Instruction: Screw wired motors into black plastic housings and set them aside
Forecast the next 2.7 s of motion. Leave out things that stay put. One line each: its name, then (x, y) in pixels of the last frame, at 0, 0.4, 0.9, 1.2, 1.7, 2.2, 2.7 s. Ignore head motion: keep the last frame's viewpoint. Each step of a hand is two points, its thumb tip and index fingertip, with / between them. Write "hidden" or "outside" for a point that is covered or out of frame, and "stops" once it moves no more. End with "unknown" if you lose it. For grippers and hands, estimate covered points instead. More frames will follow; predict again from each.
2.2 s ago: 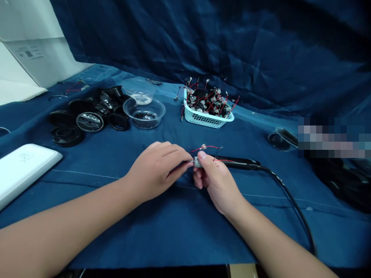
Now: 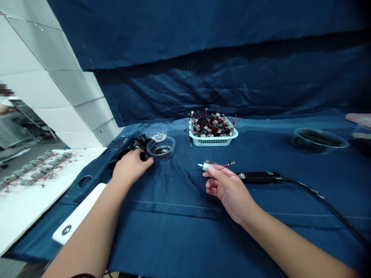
small silver motor with red wires: (208, 167) (199, 175) (194, 184) (193, 185) (174, 170) (185, 182) (191, 186)
round black plastic housing: (144, 156) (178, 178) (183, 184) (185, 187) (164, 170) (174, 179) (180, 183)
left hand: (152, 156)/(145, 156) (172, 162)/(182, 175) (178, 169)/(185, 182) (180, 172)/(188, 185) (166, 165)/(171, 163) (181, 184)/(181, 173) (186, 187)/(185, 176)
right hand: (210, 166)/(208, 168) (199, 178)/(195, 174) (192, 189)/(189, 181) (190, 190)/(186, 184) (214, 173)/(210, 165) (202, 191)/(194, 181) (200, 192)/(195, 186)

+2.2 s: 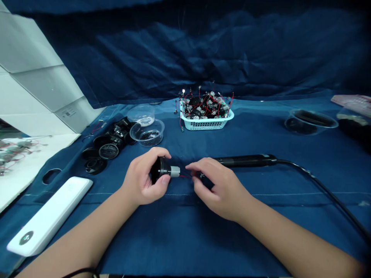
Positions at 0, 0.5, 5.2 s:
small silver motor with red wires: (175, 171) (182, 175) hidden
round black plastic housing: (162, 169) (169, 173) (181, 171)
left hand: (170, 174)/(170, 161) (176, 177)/(175, 164) (201, 193)/(182, 153)
right hand: (195, 179)/(185, 169) (193, 181)/(187, 174) (181, 185)/(184, 164)

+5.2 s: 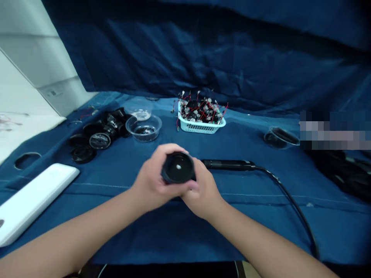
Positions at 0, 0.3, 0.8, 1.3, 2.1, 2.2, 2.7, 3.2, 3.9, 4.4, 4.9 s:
round black plastic housing: (178, 168) (151, 152) (161, 160) stops
black corded electric screwdriver: (226, 164) (226, 164) (228, 164) (256, 171) (245, 155) (245, 155) (241, 156) (241, 157) (244, 159) stops
left hand: (196, 188)/(183, 152) (161, 167)/(159, 145) (213, 172)/(209, 156) (225, 173)/(225, 162) (149, 138)/(144, 135) (150, 137)/(144, 135) (147, 137)/(143, 136) (151, 130)/(146, 130) (183, 182)/(184, 182) (185, 185)/(189, 184) (190, 183)/(189, 182)
right hand: (175, 181)/(180, 163) (184, 172)/(184, 160) (241, 177)/(233, 174) (255, 156)/(255, 158) (252, 141)/(252, 145) (252, 140)/(252, 145) (250, 140)/(248, 145) (248, 141)/(247, 146) (250, 142)/(248, 148) stops

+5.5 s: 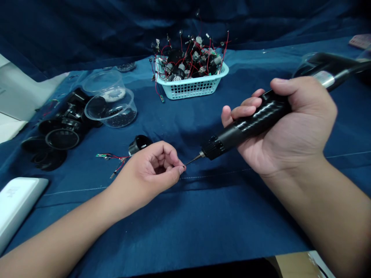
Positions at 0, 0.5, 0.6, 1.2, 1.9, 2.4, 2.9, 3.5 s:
left hand: (187, 169)/(176, 167) (190, 166)/(177, 165) (189, 167)/(179, 165) (181, 173)/(181, 166) (183, 174)/(185, 165) (183, 172)/(185, 164) (179, 167)/(182, 160) (183, 172)/(186, 159)
right hand: (280, 75)/(275, 94) (277, 75)/(273, 97) (271, 78)/(269, 99) (275, 76)/(278, 97) (276, 74)/(273, 96) (278, 71)/(275, 96) (287, 70)/(270, 95) (281, 75)/(275, 94)

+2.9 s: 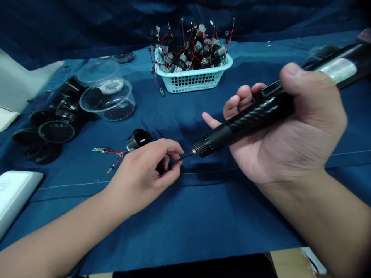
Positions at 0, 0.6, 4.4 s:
round black plastic housing: (140, 140) (140, 140) (156, 146)
black corded electric screwdriver: (270, 108) (273, 111) (346, 112)
left hand: (178, 163)/(181, 156) (182, 168)/(185, 155) (171, 159)/(157, 139)
right hand: (299, 60)/(278, 88) (291, 65)/(283, 87) unknown

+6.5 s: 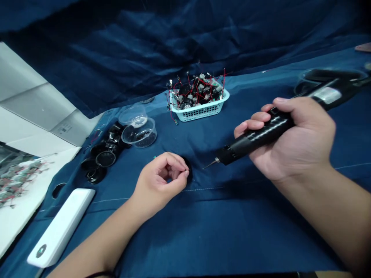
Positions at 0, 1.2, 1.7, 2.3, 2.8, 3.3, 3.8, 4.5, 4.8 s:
round black plastic housing: (187, 169) (187, 169) (187, 169) (187, 169) (187, 169) (187, 169) (187, 169) (183, 169) (185, 177)
black corded electric screwdriver: (275, 127) (260, 135) (261, 137) (266, 133) (271, 132) (280, 130) (279, 130) (289, 127) (287, 138)
tiny black screw: hidden (206, 192) (212, 191) (213, 187) (211, 185) (209, 182) (209, 182) (210, 175) (202, 177)
left hand: (188, 173)/(183, 174) (199, 195)/(203, 189) (207, 192)/(210, 192) (211, 194)/(211, 189) (210, 189)/(209, 189) (205, 184)/(203, 185) (206, 183)/(204, 185) (194, 182)/(183, 150) (191, 185)/(184, 167)
right hand: (275, 102)/(278, 112) (249, 111)/(254, 121) (247, 114)/(253, 123) (255, 109)/(263, 120) (262, 106)/(271, 118) (275, 102)/(277, 116) (276, 103)/(275, 116) (290, 96)/(293, 109) (295, 99)/(295, 117)

